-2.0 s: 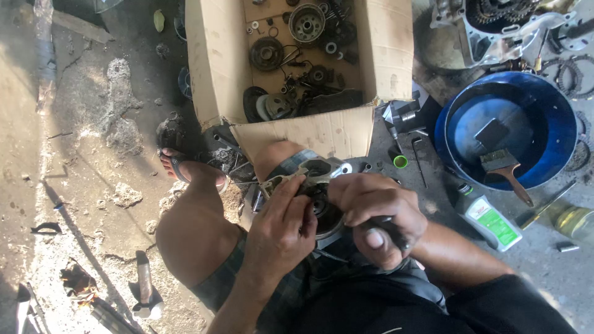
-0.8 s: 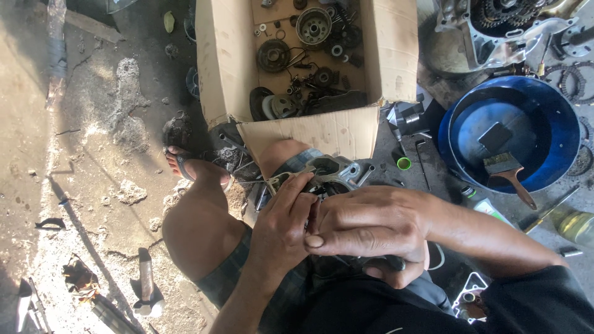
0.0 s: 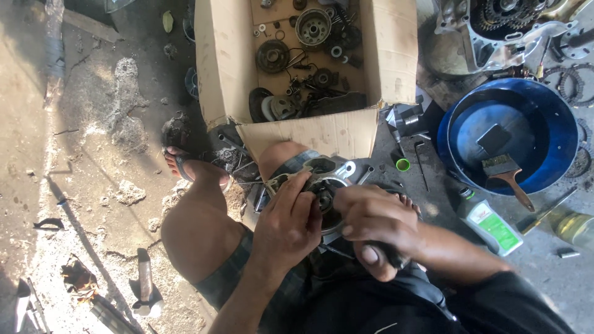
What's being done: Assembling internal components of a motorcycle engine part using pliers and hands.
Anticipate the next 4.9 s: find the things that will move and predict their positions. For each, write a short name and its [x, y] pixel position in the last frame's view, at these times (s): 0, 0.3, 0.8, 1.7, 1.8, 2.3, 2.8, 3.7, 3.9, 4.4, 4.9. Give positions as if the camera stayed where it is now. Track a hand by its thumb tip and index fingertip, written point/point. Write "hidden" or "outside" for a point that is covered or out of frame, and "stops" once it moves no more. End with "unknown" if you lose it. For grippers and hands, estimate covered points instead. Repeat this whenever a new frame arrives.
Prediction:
green-handled long-nose pliers: [382, 249] [392, 235] [404, 228] [396, 239] [393, 231] [395, 230] [447, 232] hidden hidden hidden [359, 189]
left hand: [315, 205]/[312, 194] [317, 205]/[314, 198] [320, 207]/[319, 202] [319, 201]/[317, 198] [318, 201]/[316, 198] [316, 207]/[313, 202] [319, 208]/[319, 207] [317, 202]/[317, 200] [311, 200]/[309, 201] [293, 211]/[300, 190] [320, 221]/[307, 192]
right hand: [364, 251]/[353, 233] [390, 261]/[370, 226] [414, 264]/[393, 233] [385, 246]/[341, 233] [383, 239]/[343, 220] [399, 244]/[384, 226] [466, 265]/[515, 244] [343, 204]/[343, 170] [341, 207]/[337, 166] [334, 198]/[333, 160] [335, 194]/[336, 160]

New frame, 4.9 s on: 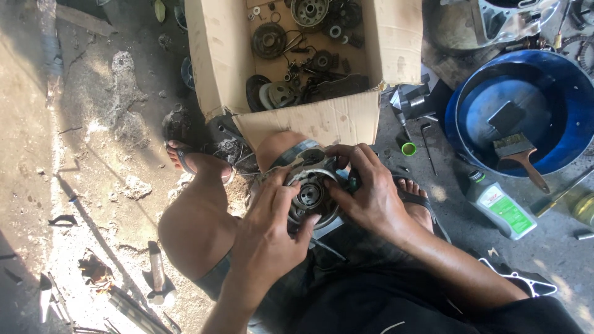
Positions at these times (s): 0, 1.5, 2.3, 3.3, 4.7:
left hand: [313, 217]/[297, 187] [304, 213]/[288, 185] [302, 204]/[288, 181] [301, 196]/[296, 172] [299, 197]/[295, 172]
right hand: [330, 187]/[329, 151] [337, 196]/[345, 167] [336, 197]/[337, 162] [326, 185]/[330, 157] [328, 187]/[330, 158]

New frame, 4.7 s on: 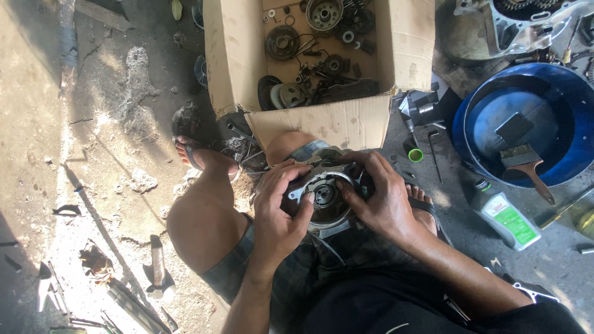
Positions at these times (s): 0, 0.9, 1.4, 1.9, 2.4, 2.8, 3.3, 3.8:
green-handled long-nose pliers: [364, 185] [364, 186] [363, 186] [363, 189] [364, 188] [460, 182] hidden hidden
left hand: [313, 193]/[310, 168] [312, 190]/[307, 169] [311, 190]/[308, 169] [313, 190]/[308, 171] [316, 190]/[310, 173] [317, 193]/[301, 170] [304, 188]/[295, 176] [301, 198]/[306, 181]
right hand: [339, 186]/[343, 158] [337, 185]/[341, 158] [335, 185]/[341, 159] [337, 190]/[339, 159] [341, 192]/[342, 163] [516, 137]/[514, 131] [369, 187]/[373, 153] [341, 202]/[349, 153]

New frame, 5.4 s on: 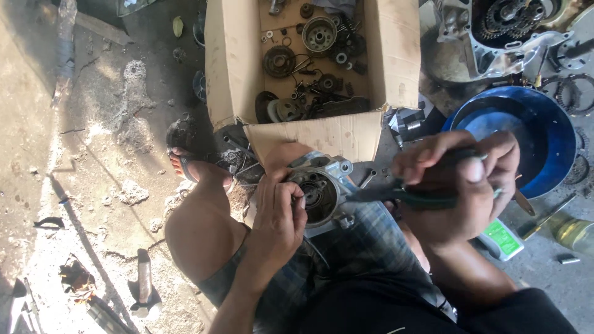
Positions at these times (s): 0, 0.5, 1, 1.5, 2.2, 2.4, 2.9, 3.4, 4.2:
green-handled long-nose pliers: [422, 186] [360, 193] [360, 194] [359, 195] [359, 210] [363, 211] [375, 213] [384, 219] [370, 204]
left hand: [303, 205]/[298, 193] [316, 209]/[310, 202] [317, 209]/[311, 199] [318, 209]/[312, 199] [320, 208]/[314, 197] [320, 205]/[313, 195] [317, 204]/[312, 195] [315, 206]/[308, 195] [317, 209]/[312, 200]
right hand: [470, 163]/[483, 167] [398, 204]/[412, 192] [374, 206]/[401, 187] [411, 222]/[403, 190] [363, 207]/[361, 198] [362, 209]/[359, 204] [354, 211]/[350, 208] [361, 226]/[351, 215] [379, 223]/[361, 175]

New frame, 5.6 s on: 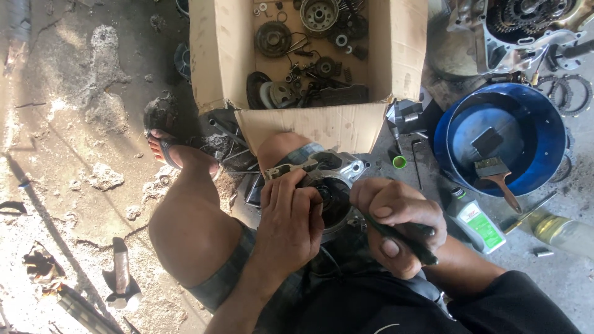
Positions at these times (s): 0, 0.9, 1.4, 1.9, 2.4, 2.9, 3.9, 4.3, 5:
green-handled long-nose pliers: [394, 229] [403, 232] [408, 202] [423, 192] [427, 189] [434, 186] [426, 195] [410, 198] [349, 203]
right hand: [384, 241]/[391, 216] [397, 258]/[397, 211] [407, 231]/[381, 205] [421, 222]/[440, 145] [434, 215]/[400, 182] [423, 209]/[427, 150] [414, 213]/[407, 166] [386, 189]/[391, 155] [330, 204]/[343, 169]

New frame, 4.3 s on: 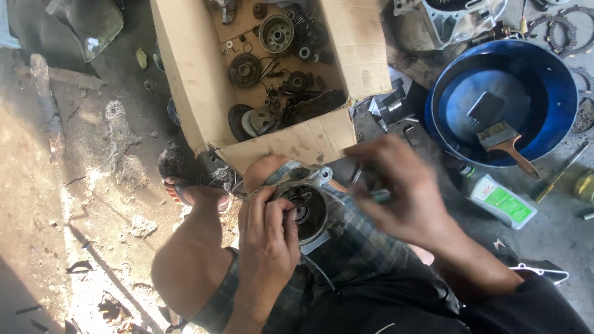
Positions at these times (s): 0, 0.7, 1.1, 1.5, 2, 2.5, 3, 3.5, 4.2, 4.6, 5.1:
green-handled long-nose pliers: [379, 193] [333, 206] [335, 207] [337, 204] [334, 200] [332, 204] [332, 203] [333, 198] [332, 199] [335, 208] [335, 207]
left hand: [296, 215]/[290, 208] [289, 215]/[284, 203] [288, 213]/[285, 205] [286, 217]/[287, 210] [287, 217]/[287, 211] [287, 219]/[288, 210] [285, 219]/[284, 206] [288, 216]/[286, 205] [287, 209]/[263, 191] [300, 216]/[289, 198] [295, 217]/[274, 192]
right hand: [355, 188]/[348, 156] [316, 210]/[319, 175] [316, 208]/[320, 180] [316, 214]/[318, 180] [317, 208]/[313, 178] [317, 209]/[315, 178] [316, 207]/[315, 177] [322, 209]/[314, 174] [320, 209]/[314, 174] [326, 217]/[317, 183] [324, 213]/[319, 181]

